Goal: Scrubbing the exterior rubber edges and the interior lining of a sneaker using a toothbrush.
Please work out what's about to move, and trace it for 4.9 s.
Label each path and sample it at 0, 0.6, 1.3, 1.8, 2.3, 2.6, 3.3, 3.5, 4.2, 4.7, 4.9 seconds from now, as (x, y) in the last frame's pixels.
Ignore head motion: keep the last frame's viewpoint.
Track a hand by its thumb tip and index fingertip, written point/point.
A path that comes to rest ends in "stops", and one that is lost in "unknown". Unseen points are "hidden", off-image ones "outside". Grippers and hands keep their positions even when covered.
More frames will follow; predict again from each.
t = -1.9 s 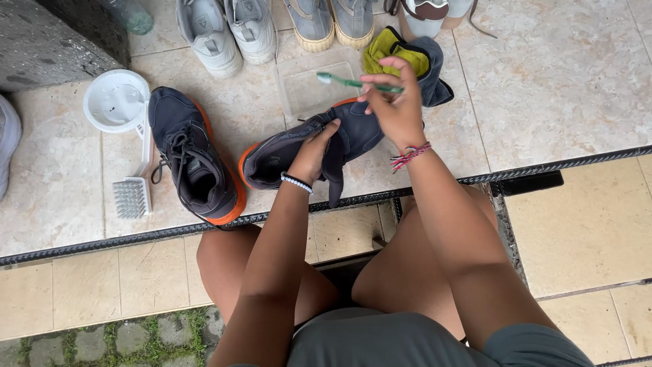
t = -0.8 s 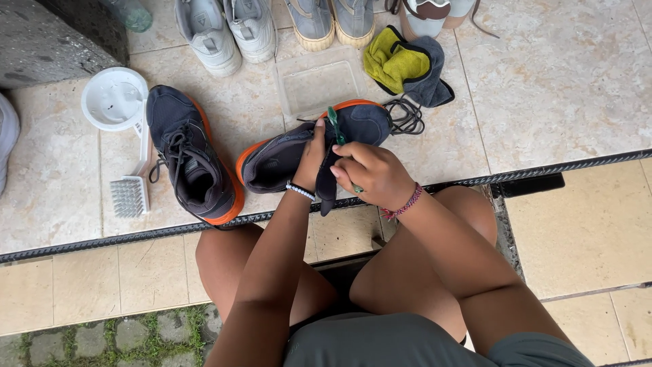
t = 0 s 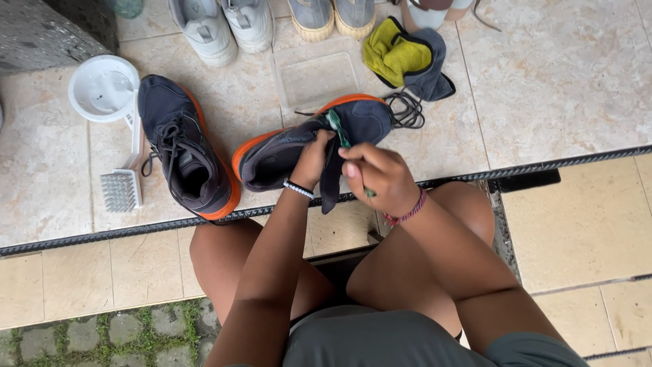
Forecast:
unlaced navy sneaker with orange sole: (311, 146) (313, 148) (314, 147) (312, 144) (312, 142) (303, 143) (290, 136) (294, 141) (292, 137) (286, 132) (289, 136)
green toothbrush: (348, 152) (344, 142) (340, 159) (348, 144) (364, 141) (401, 122) (381, 161) (374, 149) (380, 154) (385, 173) (374, 149)
left hand: (330, 126)/(337, 132) (336, 139)/(343, 143) (334, 150)/(334, 139) (334, 144)/(334, 132) (340, 130)/(336, 121) (360, 120)/(346, 105) (321, 101)/(320, 108) (332, 108)/(330, 113) (324, 105)/(324, 105) (314, 98)/(316, 102) (323, 104)/(322, 107)
right hand: (351, 166)/(348, 175) (342, 155)/(341, 162) (327, 182)/(335, 186) (340, 157)/(342, 169) (369, 144)/(359, 148) (423, 144)/(393, 128) (394, 214)/(376, 190) (384, 194)/(366, 175) (394, 197)/(374, 180) (401, 232)/(380, 204) (382, 204)/(368, 183)

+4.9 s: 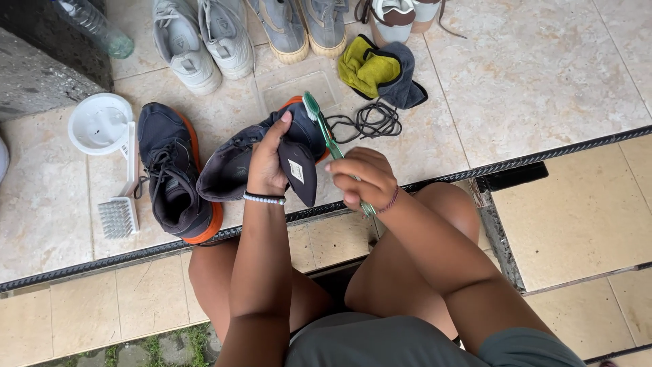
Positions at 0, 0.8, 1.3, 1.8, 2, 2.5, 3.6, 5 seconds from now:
unlaced navy sneaker with orange sole: (265, 151) (268, 151) (262, 148) (278, 153) (283, 154) (294, 153) (293, 151) (305, 145)
green toothbrush: (337, 154) (345, 154) (340, 174) (347, 137) (343, 129) (339, 102) (349, 88) (388, 91)
left hand: (293, 118)/(294, 121) (294, 122)/(295, 120) (289, 113)/(292, 116) (316, 122)/(314, 123) (323, 123)/(322, 123) (331, 134)/(325, 126) (293, 106)/(316, 115) (327, 129)/(298, 141)
right hand: (348, 204)/(338, 187) (356, 198)/(342, 186) (358, 213)/(341, 202) (365, 150)/(346, 158) (361, 128)/(342, 143) (345, 92)/(333, 108) (347, 89)/(336, 83) (409, 70)/(405, 66)

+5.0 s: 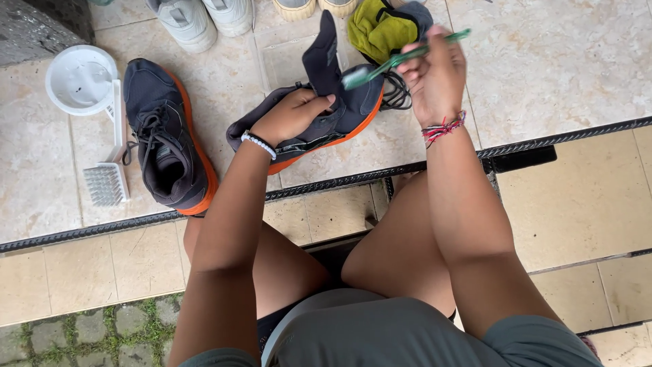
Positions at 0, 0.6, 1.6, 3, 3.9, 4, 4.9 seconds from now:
green toothbrush: (405, 57) (361, 95) (347, 104) (365, 90) (347, 107) (366, 85) (352, 100)
left hand: (335, 97)/(304, 109) (329, 100)/(333, 118) (327, 100)/(324, 112) (328, 99)/(326, 110) stops
right hand: (432, 32)/(428, 27) (369, 69)/(366, 71) (361, 72)/(370, 74) (379, 61)/(384, 59) (352, 81)/(357, 77) (385, 59)/(384, 51) (366, 70)/(372, 63)

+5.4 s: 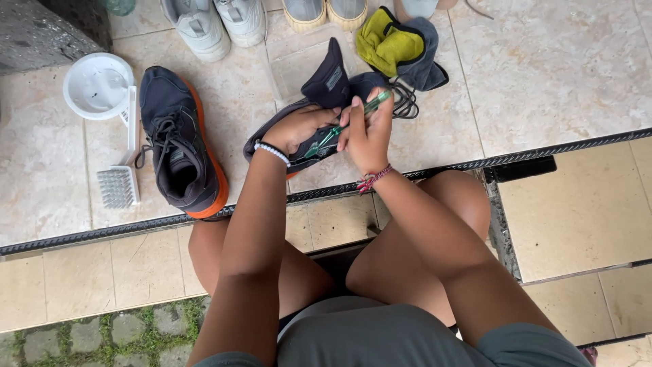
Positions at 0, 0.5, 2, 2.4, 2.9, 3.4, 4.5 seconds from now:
green toothbrush: (347, 123) (409, 77) (388, 46) (393, 82) (346, 120) (364, 100) (367, 102)
left hand: (340, 110)/(339, 115) (342, 120)/(335, 123) (308, 142)/(306, 144) (313, 125)/(318, 122) (314, 128)/(322, 124) (313, 129)/(322, 131) (317, 127)/(330, 127)
right hand: (356, 99)/(365, 104) (446, 66)/(448, 68) (439, 45)/(421, 46) (445, 51)/(421, 63) (367, 90)/(362, 102) (390, 69)/(379, 81) (388, 70)/(380, 84)

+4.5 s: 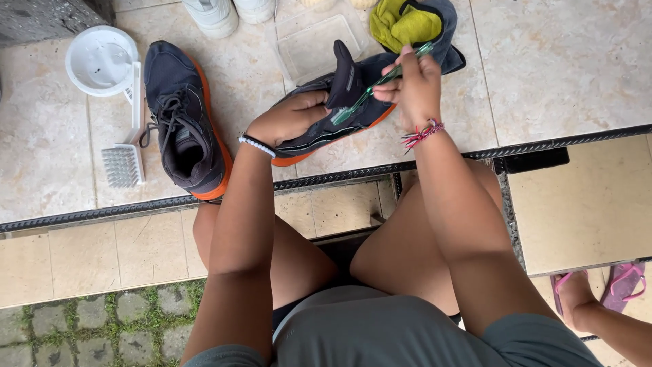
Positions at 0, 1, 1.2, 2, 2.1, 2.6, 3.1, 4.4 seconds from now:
green toothbrush: (381, 83) (357, 108) (373, 91) (341, 115) (338, 119) (375, 86) (368, 93) (415, 59)
left hand: (329, 108)/(342, 108) (334, 109)/(346, 112) (337, 109)/(349, 113) (340, 108)/(345, 108) (339, 115)/(340, 112) (337, 113)/(349, 115) (333, 113)/(346, 119) (328, 116)/(334, 123)
right hand: (406, 48)/(396, 64) (373, 78)/(364, 85) (399, 58)/(387, 70) (365, 87)/(354, 99) (361, 89)/(352, 102) (402, 54)/(386, 67) (388, 61)/(365, 88) (457, 33)/(439, 43)

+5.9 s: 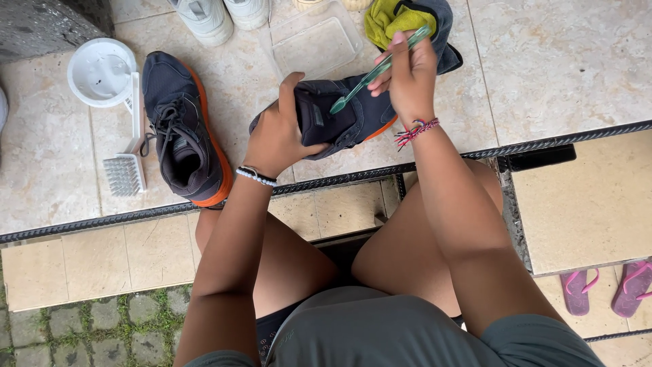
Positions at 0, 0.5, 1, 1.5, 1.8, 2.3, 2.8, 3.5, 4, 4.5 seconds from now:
unlaced navy sneaker with orange sole: (331, 115) (334, 122) (336, 115) (334, 115) (333, 117) (344, 109) (357, 109) (355, 109) (360, 102) (355, 109)
green toothbrush: (379, 69) (390, 71) (373, 76) (371, 41) (359, 40) (406, 40) (371, 78) (378, 74) (347, 106) (381, 78)
left hand: (329, 148)/(302, 79) (339, 151)/(302, 110) (330, 128)/(301, 105) (316, 120)/(292, 104) (302, 146)/(266, 90) (299, 104)/(283, 89) (308, 102)/(302, 90) (305, 99)/(301, 102) (295, 93)/(301, 101) (297, 96)/(300, 107)
right hand: (398, 34)/(393, 47) (414, 37)/(407, 46) (388, 65)/(378, 64) (390, 31)/(373, 36) (376, 30)/(361, 34) (456, 18)/(432, 21) (379, 53)/(393, 51) (387, 49)/(400, 47) (349, 84)/(362, 83) (401, 53)/(410, 58)

